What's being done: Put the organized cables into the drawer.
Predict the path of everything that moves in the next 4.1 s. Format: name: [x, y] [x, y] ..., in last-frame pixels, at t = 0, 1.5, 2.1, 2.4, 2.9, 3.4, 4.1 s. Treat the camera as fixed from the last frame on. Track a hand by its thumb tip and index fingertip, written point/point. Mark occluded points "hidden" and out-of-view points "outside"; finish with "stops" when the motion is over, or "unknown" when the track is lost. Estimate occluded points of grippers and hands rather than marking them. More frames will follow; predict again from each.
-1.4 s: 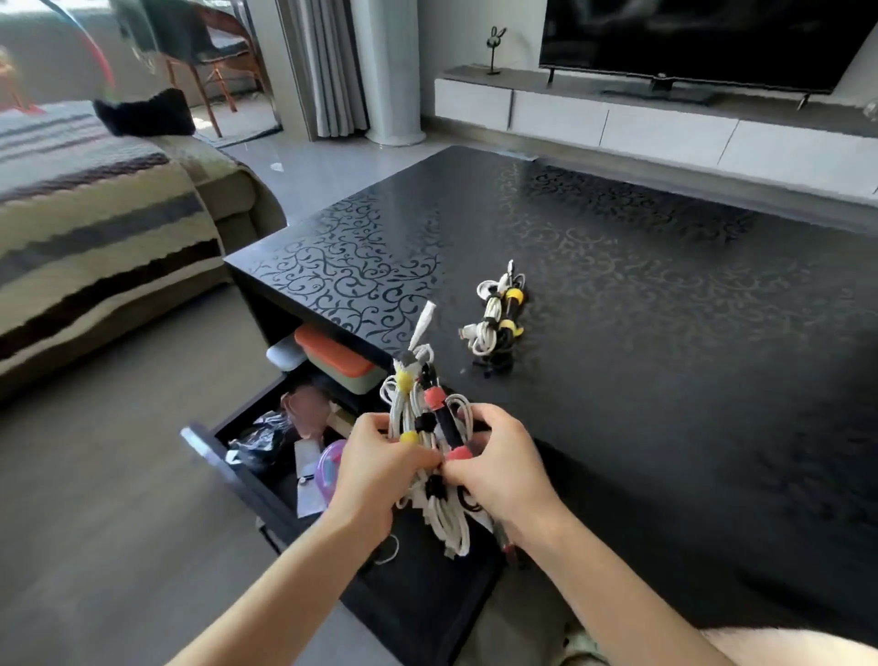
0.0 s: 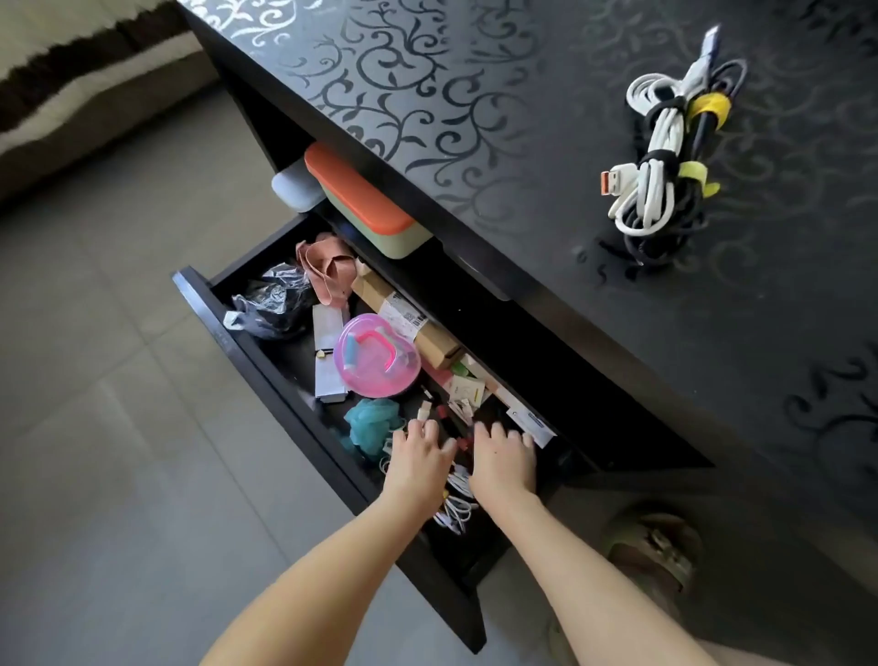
white coiled cable with black ties: [656, 154] [641, 162] [402, 473] [410, 450] [411, 442] [430, 436] hidden
black cable with yellow ties: [696, 158] [716, 150] [469, 532] [448, 453] [455, 434] [455, 434] hidden
black drawer: [370, 412] [370, 412] [370, 412] [370, 412] [370, 412] [374, 394] [439, 350]
left hand: [436, 479]/[439, 440] [648, 166]/[638, 158] [417, 506]/[404, 524] [426, 480]/[427, 478] [416, 470]/[423, 477] [345, 505]/[377, 468] [475, 396]/[472, 366]
right hand: [477, 454]/[483, 421] [648, 173]/[660, 180] [518, 516]/[516, 533] [480, 459]/[474, 445] [501, 479]/[501, 450] [486, 463]/[481, 455] [569, 471]/[556, 462]

